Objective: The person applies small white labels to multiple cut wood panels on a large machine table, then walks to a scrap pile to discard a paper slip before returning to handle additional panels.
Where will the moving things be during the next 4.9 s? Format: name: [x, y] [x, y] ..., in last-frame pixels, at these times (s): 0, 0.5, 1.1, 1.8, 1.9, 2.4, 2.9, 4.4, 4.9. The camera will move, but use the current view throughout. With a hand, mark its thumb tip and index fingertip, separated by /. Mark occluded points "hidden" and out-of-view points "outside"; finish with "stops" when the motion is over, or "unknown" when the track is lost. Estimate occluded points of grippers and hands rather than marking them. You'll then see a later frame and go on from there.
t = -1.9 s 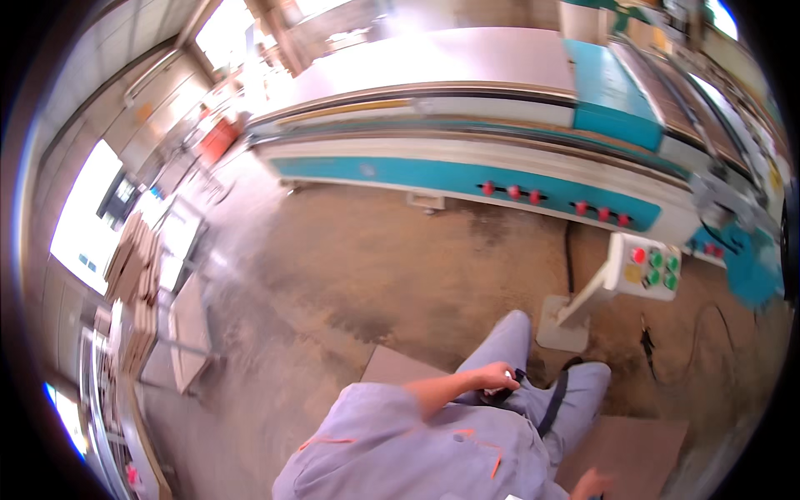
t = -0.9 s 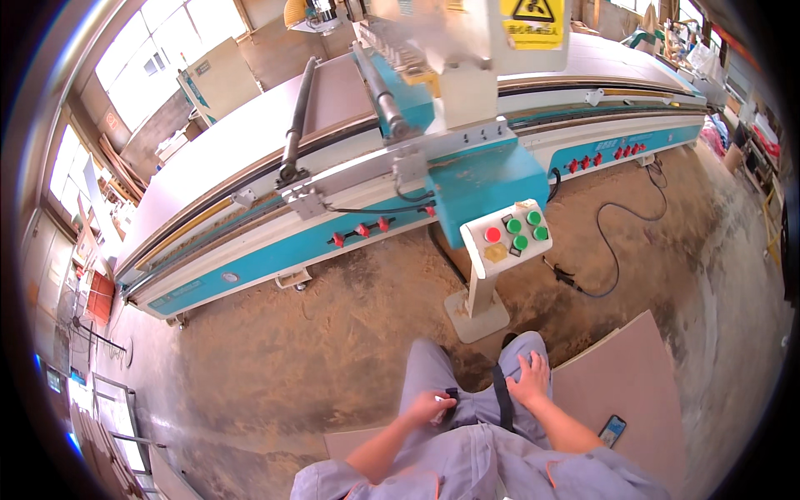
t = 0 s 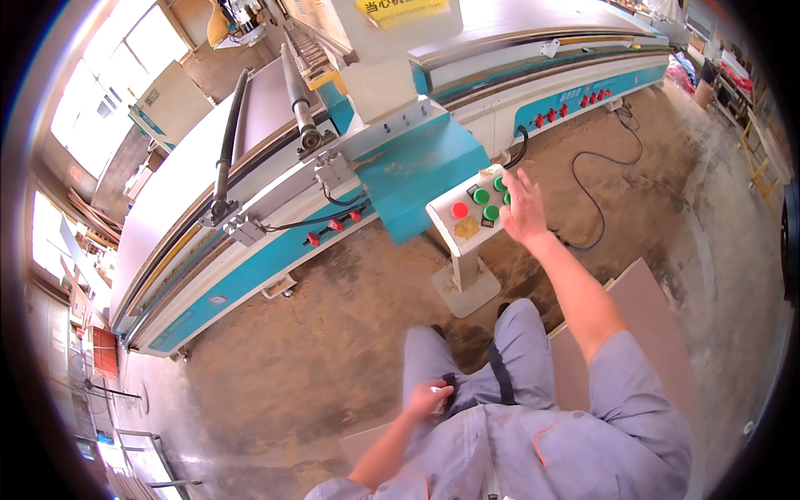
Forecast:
black air blow gun with blue hose: [547, 232] [547, 232] [547, 232] [547, 232] [547, 232] [547, 232] [547, 232] [549, 57] [543, 33]
rolled strip of white labels: [436, 390] [434, 390] [495, 364] [571, 323] [569, 309] [557, 225] [549, 238] [587, 80] [577, 103]
left hand: [451, 389]/[450, 391] [448, 389]/[446, 388] [447, 387]/[443, 388] [581, 327]/[575, 321] [579, 314]/[568, 314] [566, 225]/[557, 230] [560, 241]/[558, 243] [595, 75]/[586, 82] [584, 96]/[571, 104]
right hand: [512, 205]/[509, 169] [555, 383]/[555, 371] [567, 338]/[578, 321] [599, 310]/[613, 296] [598, 313]/[612, 300] [616, 307]/[621, 296] [576, 255]/[573, 253] [561, 56]/[552, 54] [551, 34]/[552, 38]

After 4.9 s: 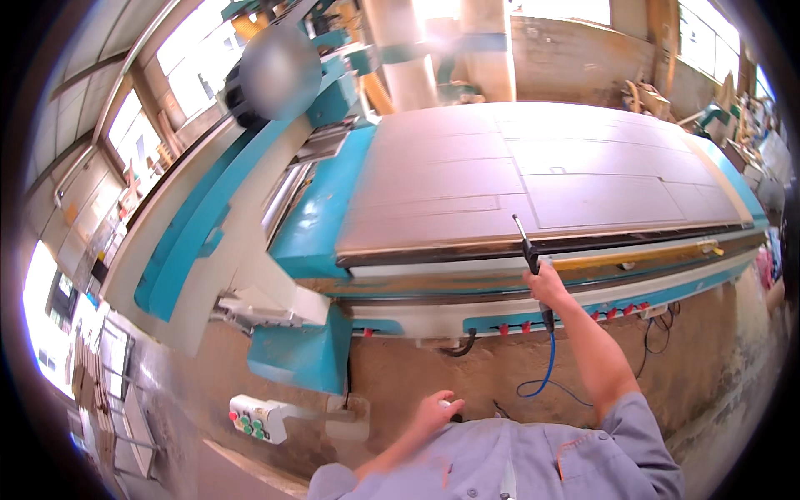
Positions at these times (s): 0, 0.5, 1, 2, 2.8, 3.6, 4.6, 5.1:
black air blow gun with blue hose: [531, 255] [666, 271] [732, 281] [763, 262] [742, 202] stops
rolled strip of white labels: [446, 404] [523, 389] [609, 346] [723, 285] [727, 215] [743, 198] [738, 228] [735, 224]
left hand: [462, 403]/[450, 394] [539, 390]/[528, 382] [620, 348]/[612, 344] [731, 286]/[722, 288] [729, 207]/[717, 209] [747, 200]/[740, 189] [739, 227]/[731, 225] [735, 223]/[732, 223]
right hand: [526, 273]/[531, 274] [662, 279]/[664, 283] [727, 283]/[727, 288] [761, 269]/[761, 267] [740, 202]/[741, 199] [742, 202]/[742, 200] [720, 202]/[720, 204] [717, 215]/[711, 203]

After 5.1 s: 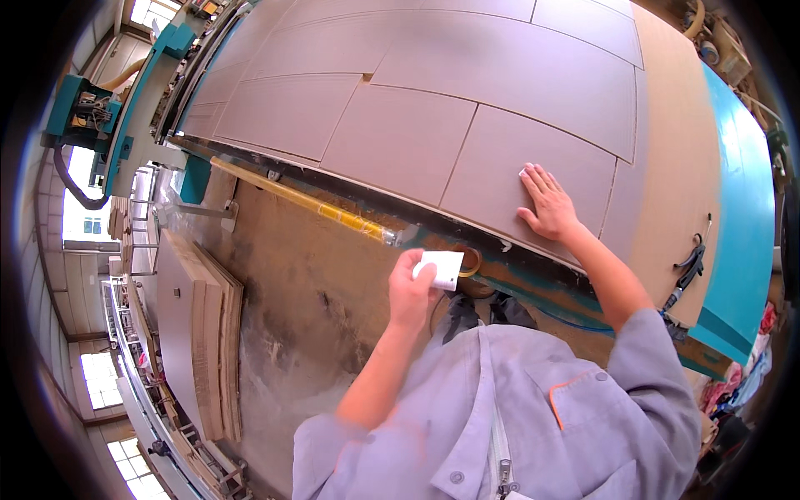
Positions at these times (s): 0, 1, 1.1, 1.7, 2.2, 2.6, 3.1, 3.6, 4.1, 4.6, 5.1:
rolled strip of white labels: [440, 269] [390, 222] [380, 217] [305, 192] [287, 203] [284, 203] [238, 214] [161, 201] [138, 207] [183, 198] [174, 197]
small white label: hidden [405, 186] [407, 169] [394, 140] stops
small white label: hidden hidden hidden hidden hidden [275, 190] [329, 96] [312, 109] stops
left hand: [431, 266]/[428, 255] [383, 222]/[377, 208] [376, 218]/[373, 205] [302, 184]/[308, 186] [289, 198]/[298, 199] [281, 200]/[287, 204] [237, 212]/[241, 203] [147, 210]/[150, 213] [130, 207]/[132, 205] [172, 201]/[184, 195] [170, 200]/[172, 198]
right hand: [525, 211]/[529, 176] [428, 170]/[429, 172] [431, 156]/[433, 156] [409, 187]/[408, 158] [300, 201]/[293, 195] [288, 186]/[291, 187] [338, 93]/[342, 93] [318, 137]/[319, 114] [297, 143]/[297, 126] [186, 196]/[180, 190] [177, 195]/[179, 192]

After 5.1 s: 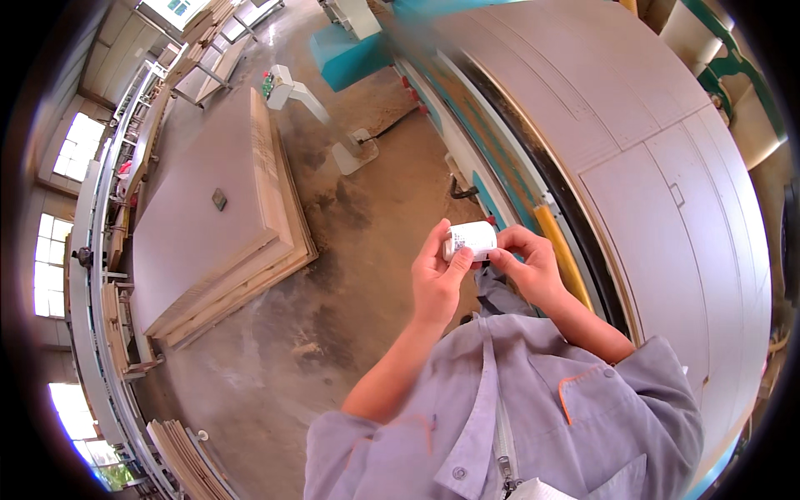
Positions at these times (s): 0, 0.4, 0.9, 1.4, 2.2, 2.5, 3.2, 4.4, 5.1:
rolled strip of white labels: [471, 241] [450, 142] [467, 129] [455, 126] [464, 121] [456, 106] [520, 230] [662, 408] [671, 404]
small white label: hidden hidden [560, 64] [580, 82] [560, 85] stops
left hand: [464, 249]/[447, 219] [451, 144]/[425, 132] [466, 122]/[446, 118] [452, 119]/[439, 114] [461, 116]/[449, 112] [445, 105]/[440, 104] [519, 247]/[520, 224] [660, 412]/[661, 400] [674, 407]/[673, 393]
right hand: [492, 260]/[497, 250] [472, 146]/[468, 131] [565, 72]/[565, 73] [586, 93]/[588, 93] [551, 119]/[565, 101] [536, 117]/[540, 103] [527, 264]/[537, 260] [712, 411]/[710, 410] [701, 400]/[714, 395]

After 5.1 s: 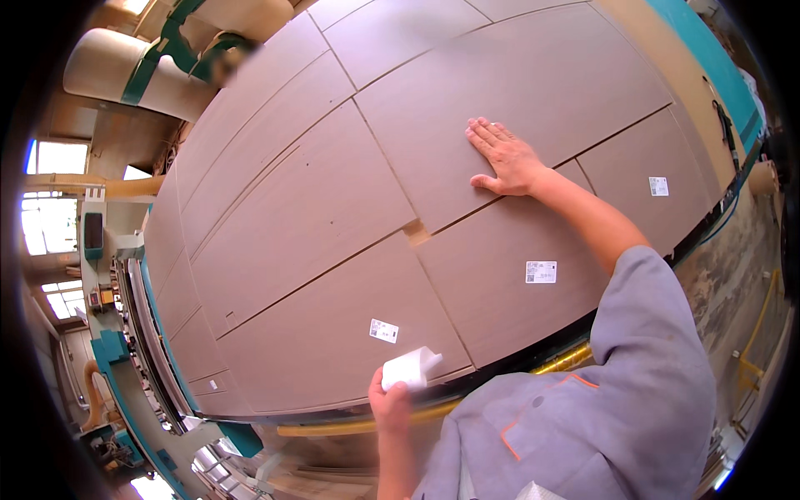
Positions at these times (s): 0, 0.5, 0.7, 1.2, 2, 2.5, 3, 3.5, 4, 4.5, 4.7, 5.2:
rolled strip of white labels: [408, 370] [403, 377] [396, 390] [444, 373] [609, 258] [561, 318] [466, 351] [379, 395] [335, 379] [362, 420] [373, 436] [328, 473]
small white label: hidden hidden hidden hidden hidden hidden [427, 220] [334, 202] [343, 203] stops
left hand: [401, 383]/[394, 364] [400, 393]/[395, 375] [391, 399]/[393, 388] [467, 397]/[448, 371] [617, 281]/[592, 247] [575, 316]/[562, 302] [466, 367]/[459, 354] [372, 398]/[372, 386] [325, 383]/[338, 374] [367, 422]/[372, 407] [376, 434]/[379, 424] [329, 476]/[324, 469]
right hand: [477, 177]/[473, 132] [471, 284]/[464, 256] [444, 393]/[439, 380] [483, 381]/[481, 378] [644, 262]/[654, 243] [589, 302]/[588, 299] [446, 192]/[452, 191] [362, 214]/[348, 190] [382, 310]/[354, 299] [388, 411]/[376, 417] [389, 430]/[382, 433] [323, 466]/[326, 463]

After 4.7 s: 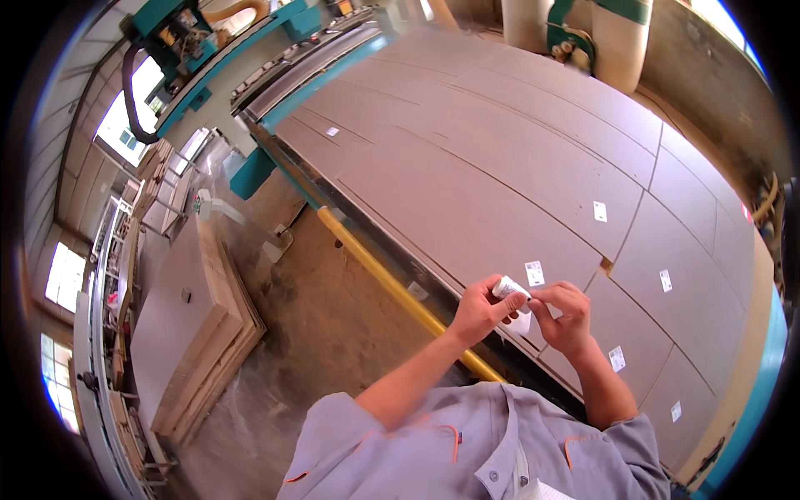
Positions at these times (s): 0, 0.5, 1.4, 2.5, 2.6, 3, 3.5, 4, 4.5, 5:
rolled strip of white labels: [511, 295] [348, 271] [269, 210] [303, 141] [301, 140] [279, 178] [317, 270] [467, 368] [560, 460] outside
small white label: hidden [343, 261] [342, 120] [377, 117] stops
left hand: [522, 296]/[517, 296] [349, 274]/[351, 266] [264, 209]/[270, 210] [301, 145]/[307, 142] [299, 148]/[304, 146] [283, 179]/[286, 184] [322, 276]/[326, 271] [467, 383]/[477, 365] [551, 467]/[561, 452] outside
right hand: [534, 304]/[535, 298] [363, 263]/[367, 266] [356, 121]/[358, 122] [335, 146]/[333, 132] [308, 146]/[305, 133] [287, 179]/[287, 172] [329, 270]/[333, 270] [489, 388]/[486, 377] [561, 484]/[565, 473] outside

